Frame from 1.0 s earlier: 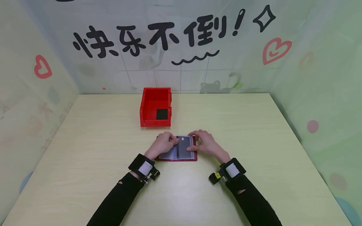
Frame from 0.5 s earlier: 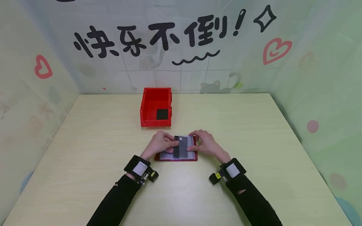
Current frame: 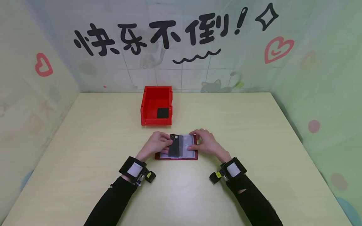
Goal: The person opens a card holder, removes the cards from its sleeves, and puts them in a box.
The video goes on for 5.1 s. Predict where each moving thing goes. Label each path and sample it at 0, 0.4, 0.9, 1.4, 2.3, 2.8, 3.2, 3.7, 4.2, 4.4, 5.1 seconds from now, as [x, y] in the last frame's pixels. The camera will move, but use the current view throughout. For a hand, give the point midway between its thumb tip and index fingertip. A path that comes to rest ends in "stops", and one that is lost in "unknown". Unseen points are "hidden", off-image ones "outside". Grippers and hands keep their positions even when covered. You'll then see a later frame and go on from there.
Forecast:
plain black chip card: [176, 146] [169, 143] [164, 127] [160, 112] [164, 110] [164, 112] [166, 111] [163, 113] stops
left hand: [170, 139] [164, 136] [158, 121] [154, 108] [159, 107] [163, 115] [163, 118] [163, 114] [174, 137] stops

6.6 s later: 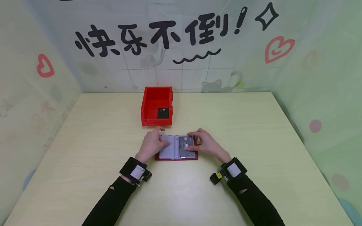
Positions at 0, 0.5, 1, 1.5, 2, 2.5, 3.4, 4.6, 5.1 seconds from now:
black VIP card: [186, 147] [186, 147] [186, 146] [185, 146] [181, 146] [174, 144] [164, 129] [162, 109] [164, 111]
left hand: [166, 135] [178, 138] [177, 138] [175, 140] [177, 141] [169, 136] [158, 122] [159, 109] [164, 115]

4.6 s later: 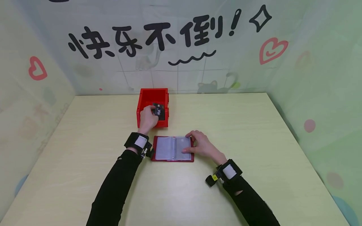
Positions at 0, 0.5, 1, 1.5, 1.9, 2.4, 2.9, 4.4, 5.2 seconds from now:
left hand: [155, 111] [160, 117] [160, 120] [158, 117] [167, 138] [167, 141] [166, 139] [172, 140] [173, 141]

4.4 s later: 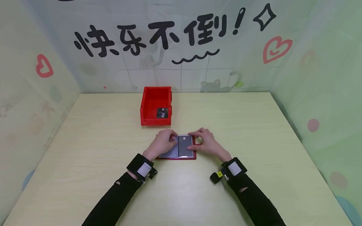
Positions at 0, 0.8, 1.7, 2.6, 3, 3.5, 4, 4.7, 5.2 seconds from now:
plain black chip card: [185, 146] [185, 146] [184, 146] [183, 146] [182, 146] [176, 145] [170, 143] [161, 120] [159, 112]
left hand: [175, 138] [176, 139] [176, 139] [175, 139] [176, 140] [171, 139] [166, 137] [155, 116] [153, 107]

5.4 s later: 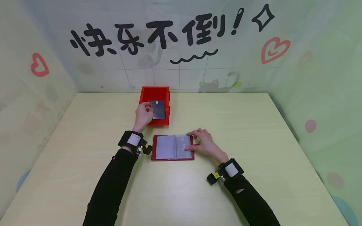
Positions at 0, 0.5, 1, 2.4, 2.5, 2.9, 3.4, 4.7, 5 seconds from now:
left hand: [151, 107] [154, 106] [159, 112] [170, 140] [169, 140] [169, 139] [166, 138] [174, 139] [173, 139]
right hand: [184, 141] [184, 141] [184, 141] [183, 141] [183, 140] [179, 135] [172, 142] [182, 141] [182, 141]

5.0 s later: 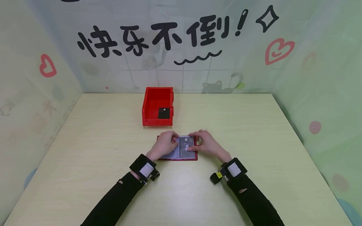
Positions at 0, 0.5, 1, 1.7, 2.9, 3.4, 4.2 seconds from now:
black VIP card: [186, 147] [186, 147] [186, 147] [187, 146] [183, 147] [178, 147] [162, 122]
left hand: [177, 139] [176, 140] [177, 139] [178, 137] [177, 140] [172, 138] [156, 117]

